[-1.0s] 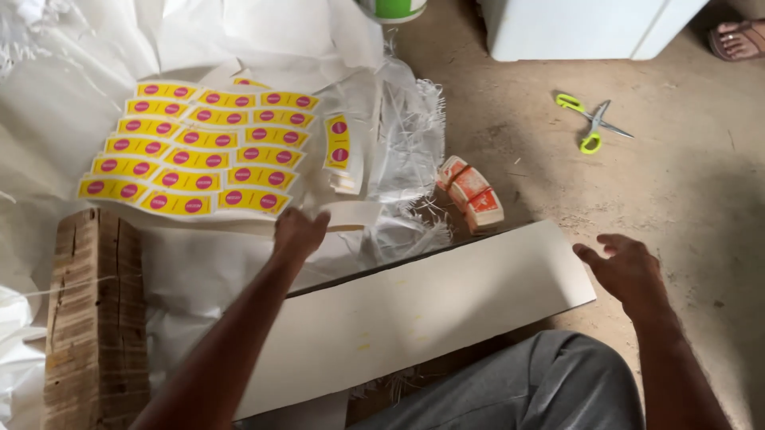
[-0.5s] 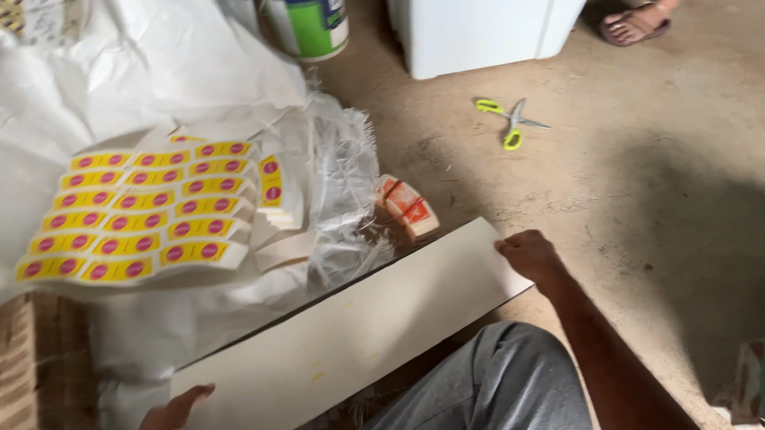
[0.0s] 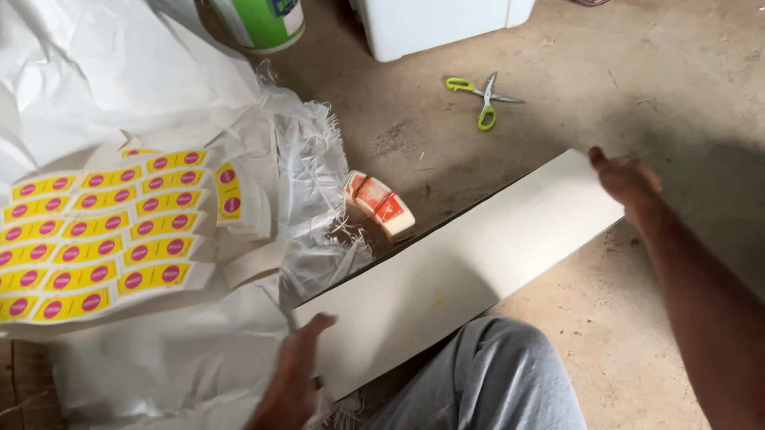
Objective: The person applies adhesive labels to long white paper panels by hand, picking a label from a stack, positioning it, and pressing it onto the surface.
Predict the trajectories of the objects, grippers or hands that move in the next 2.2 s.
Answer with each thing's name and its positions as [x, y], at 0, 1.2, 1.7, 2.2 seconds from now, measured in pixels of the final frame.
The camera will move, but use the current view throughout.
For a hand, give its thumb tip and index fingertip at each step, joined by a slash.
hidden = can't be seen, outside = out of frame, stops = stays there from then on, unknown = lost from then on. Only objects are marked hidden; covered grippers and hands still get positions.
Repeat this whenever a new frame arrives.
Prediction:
long white panel: [464, 269] [570, 142] hidden hidden
left hand: [330, 318]/[328, 330] [235, 351]/[241, 327] [142, 393]/[147, 367] [20, 396]/[97, 370]

